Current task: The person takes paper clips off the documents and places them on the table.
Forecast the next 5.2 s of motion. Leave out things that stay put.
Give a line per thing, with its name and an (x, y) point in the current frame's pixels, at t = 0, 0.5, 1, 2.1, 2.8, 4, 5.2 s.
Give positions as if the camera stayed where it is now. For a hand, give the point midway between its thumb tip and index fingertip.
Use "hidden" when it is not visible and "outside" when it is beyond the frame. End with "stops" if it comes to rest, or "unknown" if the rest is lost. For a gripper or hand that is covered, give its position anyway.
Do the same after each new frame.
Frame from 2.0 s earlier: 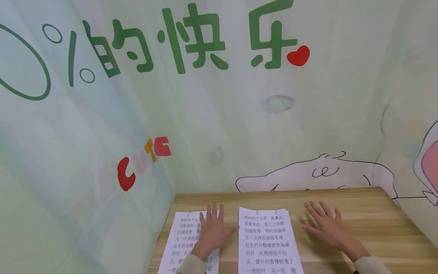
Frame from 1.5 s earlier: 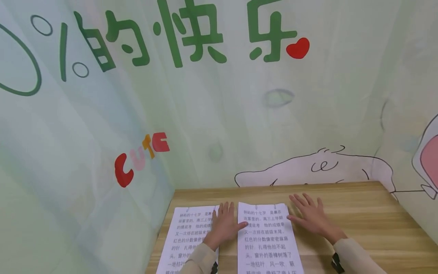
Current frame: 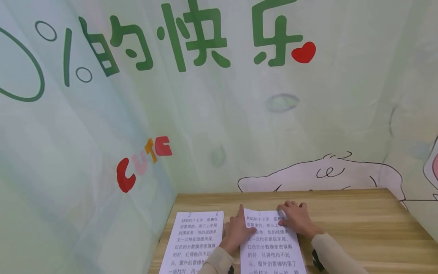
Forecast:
small paper clip: (280, 213) (280, 213) (280, 213) (284, 206) (285, 207) (287, 207) (289, 198)
right hand: (269, 214) (269, 215) (270, 210) (273, 206) (274, 205) (274, 204) (277, 197)

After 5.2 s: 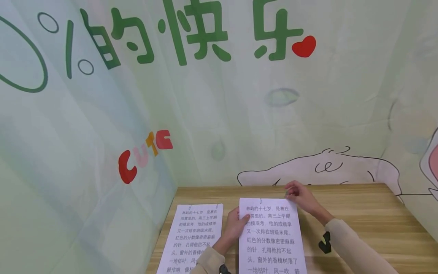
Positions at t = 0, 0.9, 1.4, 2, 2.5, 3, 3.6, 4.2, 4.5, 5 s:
small paper clip: (287, 192) (299, 198) (304, 210) (304, 215) (304, 216) (303, 217) (303, 217) (303, 217) (303, 217) hidden
right hand: (276, 191) (288, 198) (294, 209) (293, 216) (293, 216) (292, 212) (283, 192) (269, 191) (261, 195) (255, 198)

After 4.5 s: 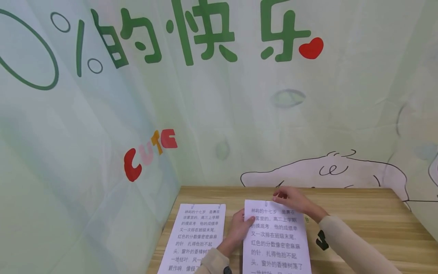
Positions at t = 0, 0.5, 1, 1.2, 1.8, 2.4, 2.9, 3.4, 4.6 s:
small paper clip: (267, 203) (268, 202) (268, 202) (269, 202) (270, 200) (270, 197) (271, 194) (277, 194) (304, 200)
right hand: (264, 196) (259, 200) (258, 201) (259, 201) (259, 201) (259, 198) (260, 194) (266, 192) (294, 199)

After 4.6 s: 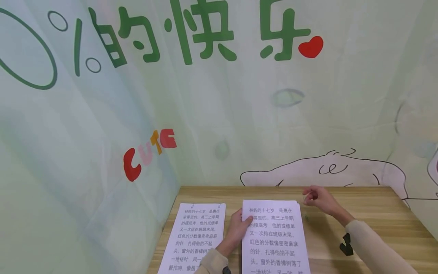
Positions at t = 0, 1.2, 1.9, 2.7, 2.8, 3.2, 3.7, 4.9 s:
small paper clip: (305, 199) (312, 216) stops
left hand: (244, 211) (243, 212) (243, 211) (241, 211) (240, 210) (238, 211) (236, 208) (187, 210)
right hand: (294, 198) (302, 215) stops

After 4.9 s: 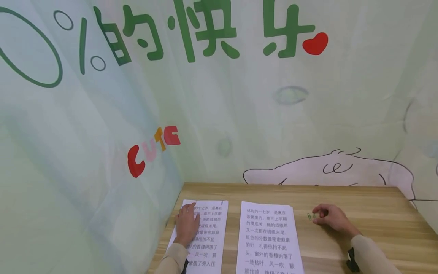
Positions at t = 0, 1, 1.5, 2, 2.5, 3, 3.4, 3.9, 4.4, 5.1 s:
printed white paper document: (198, 237) (200, 236) (204, 234) (204, 233) (205, 225) (233, 227) (257, 230) (268, 232) (275, 232) (276, 232)
small paper clip: (222, 202) (222, 202) (222, 202) (222, 202) (222, 202) (222, 202) (222, 202) (222, 202) (222, 202) (295, 193)
left hand: (190, 206) (179, 207) (179, 201) (178, 199) (174, 191) (200, 192) (222, 196) (232, 199) (238, 199) (238, 199)
right hand: (303, 215) (303, 215) (303, 216) (303, 215) (304, 215) (303, 215) (303, 216) (303, 215) (296, 186) (283, 191)

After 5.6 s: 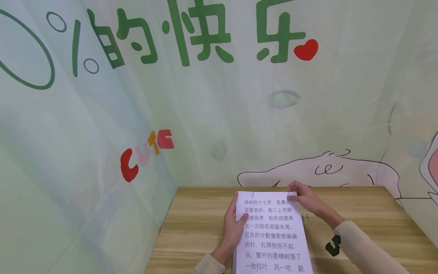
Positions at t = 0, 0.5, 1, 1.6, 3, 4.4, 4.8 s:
small paper clip: (289, 193) (295, 191) (298, 191) (305, 196) (313, 215) stops
right hand: (277, 193) (282, 190) (286, 190) (292, 195) (302, 215) (299, 200) (291, 185)

